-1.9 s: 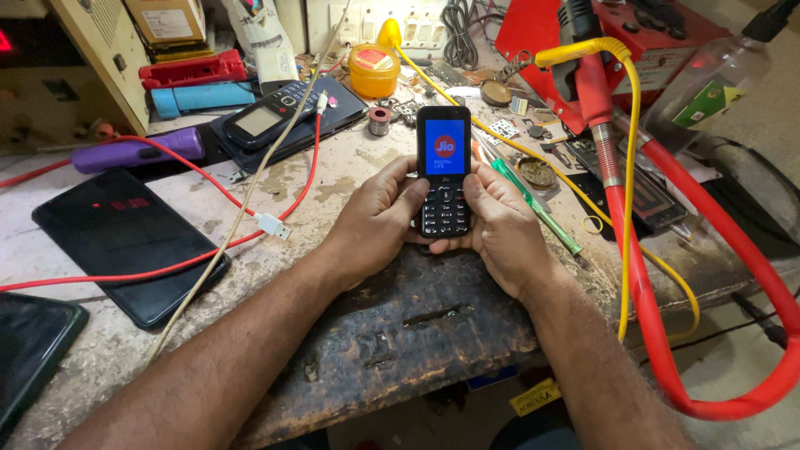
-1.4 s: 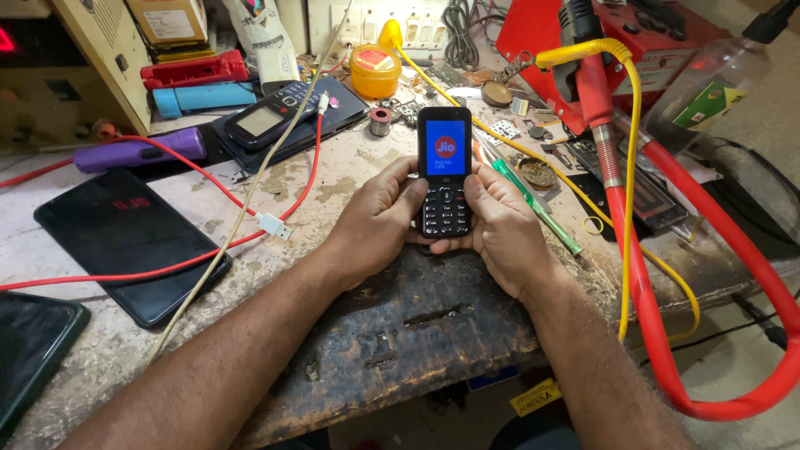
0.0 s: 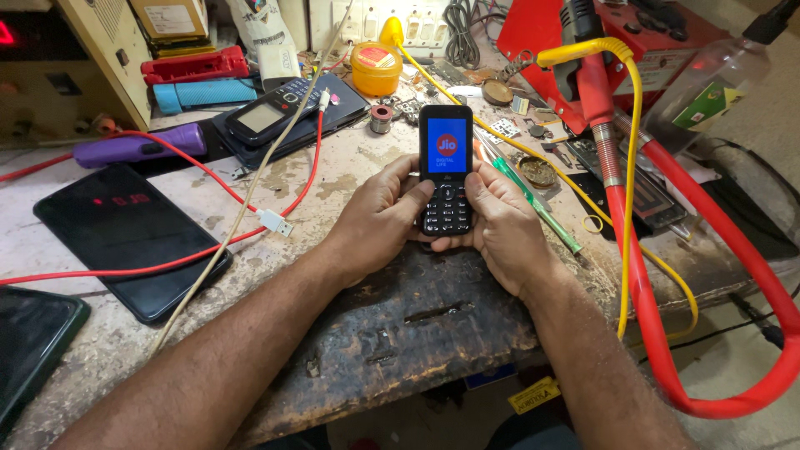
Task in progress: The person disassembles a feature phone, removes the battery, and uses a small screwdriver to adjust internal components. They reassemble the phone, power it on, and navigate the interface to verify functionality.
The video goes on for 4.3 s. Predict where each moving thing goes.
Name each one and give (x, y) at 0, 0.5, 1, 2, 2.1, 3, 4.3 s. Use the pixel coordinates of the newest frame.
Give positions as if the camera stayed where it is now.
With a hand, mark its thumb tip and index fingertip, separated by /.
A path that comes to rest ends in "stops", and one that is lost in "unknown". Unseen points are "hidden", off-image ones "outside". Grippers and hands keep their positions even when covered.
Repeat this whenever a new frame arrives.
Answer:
left hand: (431, 182)/(447, 172) (430, 185)/(448, 170) (428, 196)/(449, 168) (430, 178)/(447, 169) (429, 178)/(447, 168) (431, 181)/(448, 167) (441, 203)/(447, 157)
right hand: (472, 168)/(439, 170) (472, 168)/(439, 170) (473, 168)/(438, 169) (473, 168)/(438, 166) (472, 168)/(439, 168) (473, 170)/(438, 169) (459, 195)/(452, 164)

